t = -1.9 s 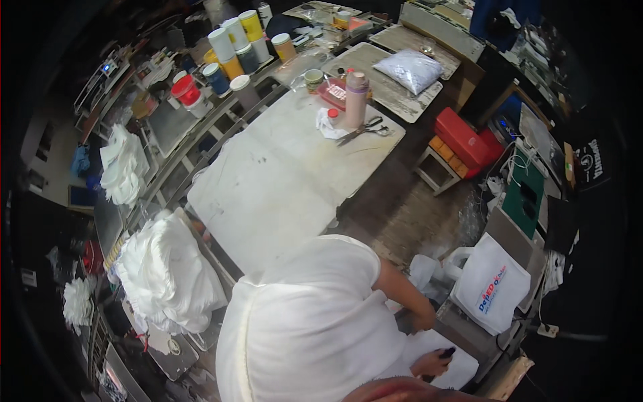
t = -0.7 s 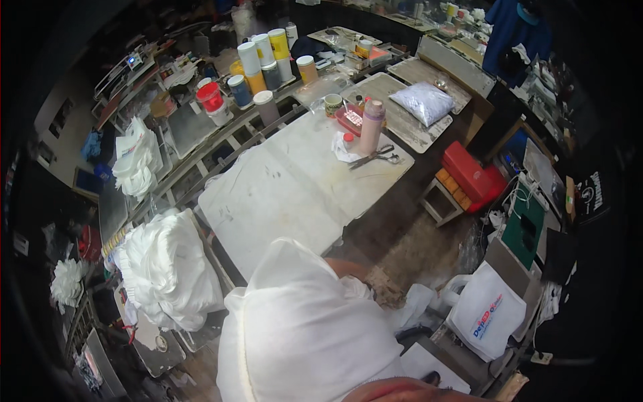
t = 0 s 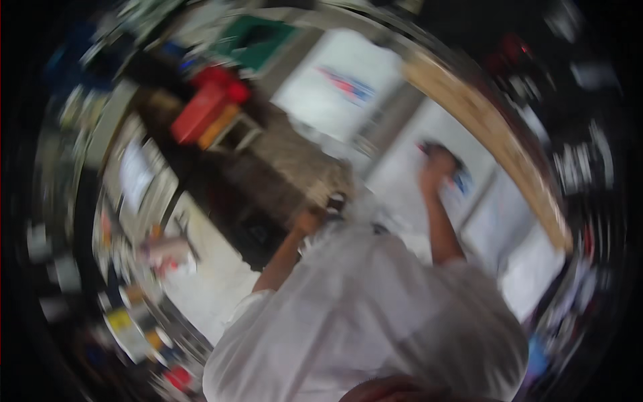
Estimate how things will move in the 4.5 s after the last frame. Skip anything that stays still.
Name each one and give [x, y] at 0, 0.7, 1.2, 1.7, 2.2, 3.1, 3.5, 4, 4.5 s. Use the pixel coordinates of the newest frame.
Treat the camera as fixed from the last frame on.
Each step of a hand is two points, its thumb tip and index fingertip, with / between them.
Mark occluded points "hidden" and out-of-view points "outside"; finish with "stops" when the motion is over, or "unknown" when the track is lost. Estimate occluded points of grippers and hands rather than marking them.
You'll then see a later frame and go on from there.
black cloth: [442, 158] [437, 145] [435, 154] [474, 264] [468, 247] [481, 232] stops
white tote bag: [530, 273] [530, 273] [530, 273] [530, 273] [530, 273] [538, 272] [538, 288] [464, 246] [442, 183]
left hand: [323, 217]/[320, 215] [403, 168]/[401, 159] [407, 163]/[406, 152] [381, 167]/[375, 160] [379, 164]/[368, 161] [412, 178]/[408, 174] [463, 231]/[457, 241] [441, 244]/[450, 236] [400, 146]/[396, 140]
right hand: [425, 162]/[429, 152] [422, 154]/[423, 136] [414, 159]/[424, 144] [482, 256]/[482, 259] [460, 243]/[467, 237] [516, 288]/[515, 281] [493, 297]/[493, 294] [444, 282]/[444, 276] [453, 222]/[455, 225]

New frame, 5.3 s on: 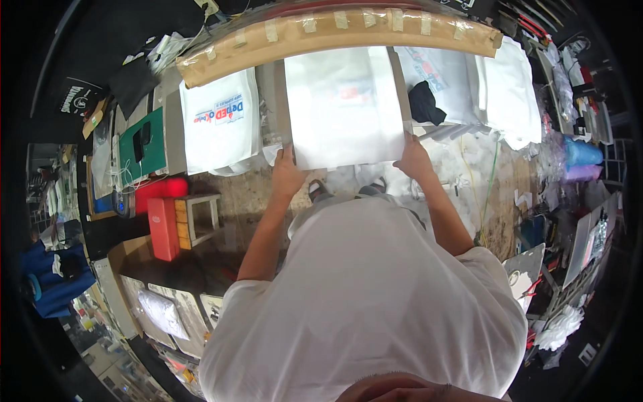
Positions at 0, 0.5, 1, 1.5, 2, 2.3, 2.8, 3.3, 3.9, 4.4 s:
clear logo transfer film: [427, 67] [427, 67] [399, 72] [370, 79] [339, 88] stops
left hand: [308, 170]/[290, 142] [308, 170]/[290, 142] [299, 168]/[278, 154] [327, 163]/[320, 155] [362, 146]/[358, 128] [356, 137]/[340, 108] [355, 135]/[340, 107] stops
right hand: [394, 165]/[408, 132] [401, 161]/[405, 134] [435, 92]/[446, 86] [425, 72]/[430, 63] [379, 106]/[372, 99] [378, 108]/[374, 100] [362, 127]/[377, 103] [361, 129]/[378, 105] [366, 145]/[378, 121] outside

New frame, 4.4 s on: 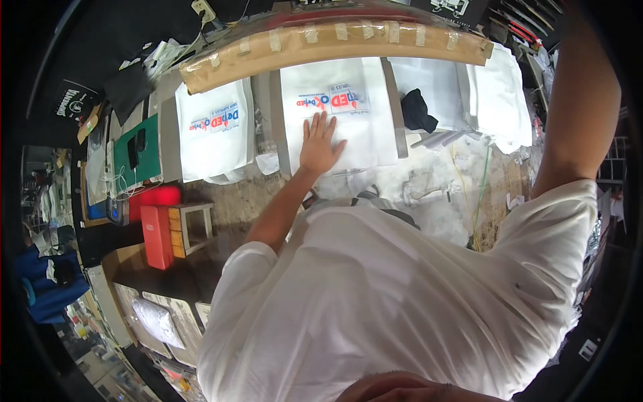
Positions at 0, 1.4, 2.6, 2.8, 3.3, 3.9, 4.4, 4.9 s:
red heat press lid with handle: [334, 17] [347, 74] [333, 93] [334, 92] [335, 90] [335, 95] [321, 89] [326, 86]
left hand: [344, 141]/[334, 118] [321, 261]/[354, 226] [358, 146]/[351, 122] [361, 142]/[350, 124] [362, 133]/[350, 124] [363, 141]/[351, 123] [326, 94]/[324, 91] [341, 64]/[328, 54]
right hand: outside outside [335, 152]/[337, 143] [336, 149]/[338, 144] [335, 143]/[336, 138] [337, 149]/[339, 141] [320, 138]/[327, 141] [317, 147]/[323, 133]

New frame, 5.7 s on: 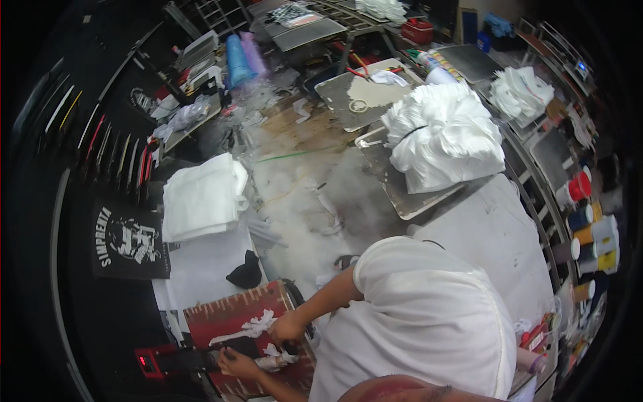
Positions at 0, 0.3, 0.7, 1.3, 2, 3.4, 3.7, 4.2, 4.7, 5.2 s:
black cloth: [245, 271] [245, 271] [245, 271] [245, 271] [253, 273] [267, 334] [279, 364] [280, 360] [277, 354] [261, 352]
red heat press lid with handle: [249, 340] [250, 337] [246, 337] [243, 340] [194, 370] stops
left hand: [227, 350]/[223, 351] [225, 347]/[222, 348] [224, 352]/[236, 367] [233, 368]/[240, 365] [340, 332]/[344, 330] [310, 345]/[297, 352] [321, 357]/[315, 368] [318, 357]/[321, 364] [319, 358]/[322, 362] [298, 356]/[289, 366]
right hand: [296, 344]/[282, 348] [296, 341]/[284, 345] [296, 350]/[286, 339] [276, 374]/[277, 351] [259, 275]/[246, 281] [275, 333]/[251, 328] [278, 374]/[265, 374] [286, 359]/[278, 365] [293, 353]/[281, 362] [273, 349]/[265, 357]

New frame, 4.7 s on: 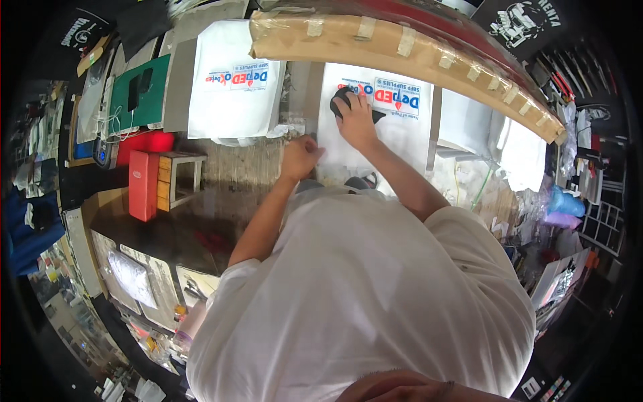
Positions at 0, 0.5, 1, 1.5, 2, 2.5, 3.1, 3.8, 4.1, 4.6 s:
black cloth: [352, 106] [367, 91] [351, 80] [361, 88] [395, 92] [447, 200] [456, 125] stops
white tote bag: [375, 119] [375, 119] [375, 119] [375, 119] [375, 119] [399, 121] [389, 117] [227, 80] [232, 83] [224, 78]
clear logo transfer film: [380, 95] [380, 95] [380, 95] [385, 101] [377, 98] [467, 168] hidden hidden hidden hidden
left hand: [323, 151]/[313, 148] [339, 131]/[330, 111] [333, 120]/[329, 106] [336, 119]/[332, 103] [333, 122]/[328, 110] [324, 145]/[310, 136] [347, 153]/[341, 149] [210, 116]/[209, 119] [221, 131]/[219, 137] [209, 128]/[209, 137]
right hand: [338, 117]/[336, 99] [357, 101]/[353, 86] [343, 91]/[333, 77] [349, 101]/[347, 81] [380, 90]/[388, 77] [458, 185]/[450, 191] [420, 147]/[426, 142] [283, 106]/[285, 100] [283, 105]/[290, 97] [274, 90]/[291, 83]

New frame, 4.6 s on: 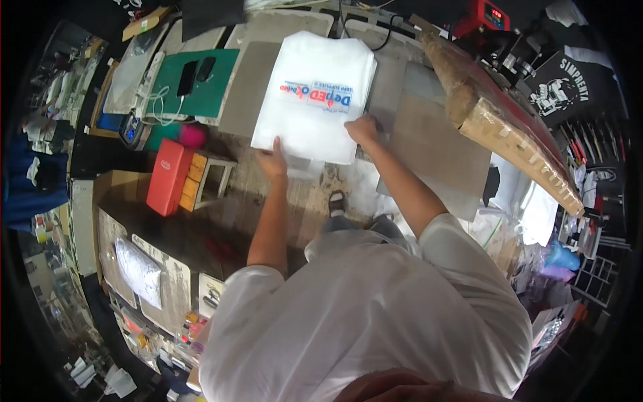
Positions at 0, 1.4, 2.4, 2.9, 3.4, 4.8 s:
large black scissors: [212, 298] [364, 207] [545, 186] [545, 186] [545, 186] hidden
left hand: [274, 141]/[268, 150] [338, 230]/[337, 219] [511, 262]/[511, 258] [552, 67]/[546, 60] [519, 67]/[518, 57] [452, 371]/[442, 364]
right hand: [347, 121]/[361, 118] [361, 232]/[350, 213] [534, 215]/[535, 212] [447, 291]/[446, 293] [457, 278]/[453, 278] [431, 387]/[430, 387]

